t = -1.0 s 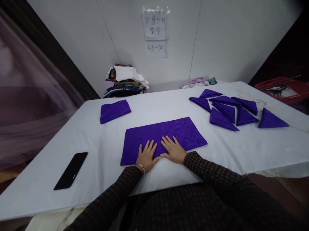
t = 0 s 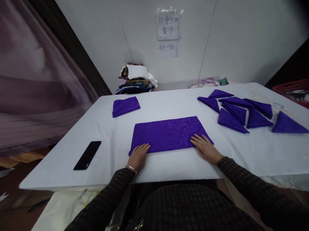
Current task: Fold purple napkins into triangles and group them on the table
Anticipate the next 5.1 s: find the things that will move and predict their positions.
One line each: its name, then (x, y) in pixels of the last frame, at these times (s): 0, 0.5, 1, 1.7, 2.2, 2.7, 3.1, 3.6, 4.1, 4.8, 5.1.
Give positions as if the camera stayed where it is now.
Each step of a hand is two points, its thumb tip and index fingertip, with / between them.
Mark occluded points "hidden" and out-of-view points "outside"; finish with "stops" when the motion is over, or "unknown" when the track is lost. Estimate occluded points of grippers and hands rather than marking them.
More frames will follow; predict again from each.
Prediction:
purple patterned napkin: (169, 134) (169, 134) (176, 133) (173, 137) (173, 140) (163, 134) (154, 129) (152, 128) (151, 128) (153, 127) (154, 127)
left hand: (144, 155)/(151, 146) (140, 153)/(148, 145) (141, 134)/(147, 128) (174, 158)/(177, 151) (172, 159)/(177, 152) (170, 156)/(171, 145) (152, 138)/(158, 141) (146, 134)/(147, 134) (143, 136)/(140, 129) (151, 137)/(148, 132) (150, 137)/(147, 132)
right hand: (199, 148)/(189, 141) (206, 143)/(196, 138) (207, 159)/(197, 154) (195, 169)/(186, 164) (207, 155)/(197, 150) (186, 124)/(179, 127) (152, 118)/(151, 119) (151, 119)/(150, 119) (150, 119)/(150, 120) (157, 114)/(155, 114) (157, 113)/(155, 111)

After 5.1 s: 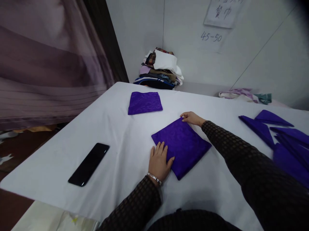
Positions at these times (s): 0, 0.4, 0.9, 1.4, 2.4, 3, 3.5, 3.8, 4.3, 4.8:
purple patterned napkin: (181, 146) (181, 144) (181, 144) (181, 144) (181, 144) (181, 144) (181, 144) (181, 144) (185, 143) (203, 164)
left hand: (173, 157)/(168, 146) (172, 157)/(168, 146) (171, 157)/(168, 146) (171, 157)/(167, 146) (174, 154)/(169, 145) (186, 164)/(177, 149) (188, 167)/(177, 150) unknown
right hand: (182, 121)/(179, 118) (185, 120)/(182, 117) (180, 143)/(178, 131) (171, 144)/(169, 131) (174, 173)/(172, 153) (178, 164)/(176, 148) (192, 140)/(193, 129) (205, 136)/(204, 131) (205, 148)/(203, 141) (231, 180)/(225, 167)

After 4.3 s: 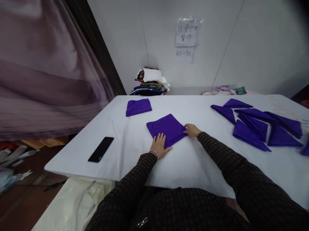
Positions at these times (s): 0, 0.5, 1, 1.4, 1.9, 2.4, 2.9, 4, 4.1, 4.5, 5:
purple patterned napkin: (168, 130) (180, 140) stops
left hand: (172, 147)/(166, 136) (175, 159)/(172, 144) (178, 161)/(174, 146) (179, 164)/(173, 146) (178, 163)/(173, 146) (179, 163)/(173, 147) (178, 161)/(173, 145) (178, 149)/(174, 142) (181, 145)/(176, 137) (174, 133)/(170, 125) (171, 122)/(168, 118)
right hand: (185, 132)/(184, 128) (199, 147)/(197, 140) (155, 142)/(156, 132) (156, 135)/(156, 127) (160, 119)/(163, 114) (157, 140)/(157, 132) (159, 127)/(161, 120) (176, 164)/(174, 150) (176, 165)/(174, 151) unknown

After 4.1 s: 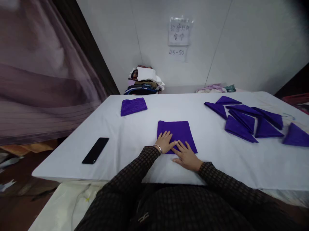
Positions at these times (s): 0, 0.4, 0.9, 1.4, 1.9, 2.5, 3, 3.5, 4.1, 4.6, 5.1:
left hand: (177, 141)/(172, 134) (170, 130)/(165, 123) (166, 120)/(164, 116) (167, 131)/(163, 123) (159, 142)/(155, 134) (175, 159)/(170, 145) (176, 159)/(170, 144) (175, 160)/(170, 145) (167, 137)/(160, 129) (169, 134)/(163, 127) (167, 135)/(165, 125)

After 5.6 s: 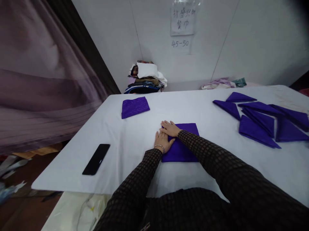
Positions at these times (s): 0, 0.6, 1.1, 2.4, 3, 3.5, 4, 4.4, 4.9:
purple patterned napkin: (181, 141) (181, 141) (181, 141) (191, 144) (195, 151) (196, 153) stops
right hand: (160, 130)/(160, 124) (181, 126)/(182, 119) (194, 124)/(192, 121) (215, 159)/(217, 159) (219, 180)/(217, 181) (220, 147)/(215, 142) (188, 139)/(188, 129) (187, 144)/(190, 134) (201, 147)/(203, 137)

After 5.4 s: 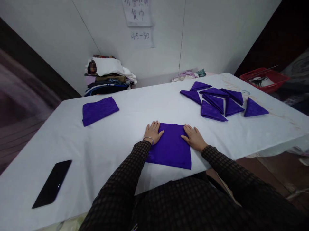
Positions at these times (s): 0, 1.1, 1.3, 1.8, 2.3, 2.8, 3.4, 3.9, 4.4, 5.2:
purple patterned napkin: (170, 144) (166, 145) (166, 145) (165, 144) (168, 106) (169, 130) stops
left hand: (163, 130)/(160, 123) (154, 125)/(155, 124) (154, 124)/(154, 124) (152, 122)/(154, 122) (146, 114)/(148, 114) (157, 149)/(157, 144) (156, 147)/(157, 147) (171, 150)/(171, 139) (171, 153)/(175, 142) (174, 156)/(171, 142)
right hand: (181, 136)/(182, 127) (183, 127)/(180, 126) (183, 127)/(181, 126) (183, 127)/(181, 125) (190, 110)/(188, 112) (192, 142)/(188, 139) (189, 140)/(186, 141) (191, 143)/(187, 142) (149, 146)/(151, 133) (171, 141)/(173, 130)

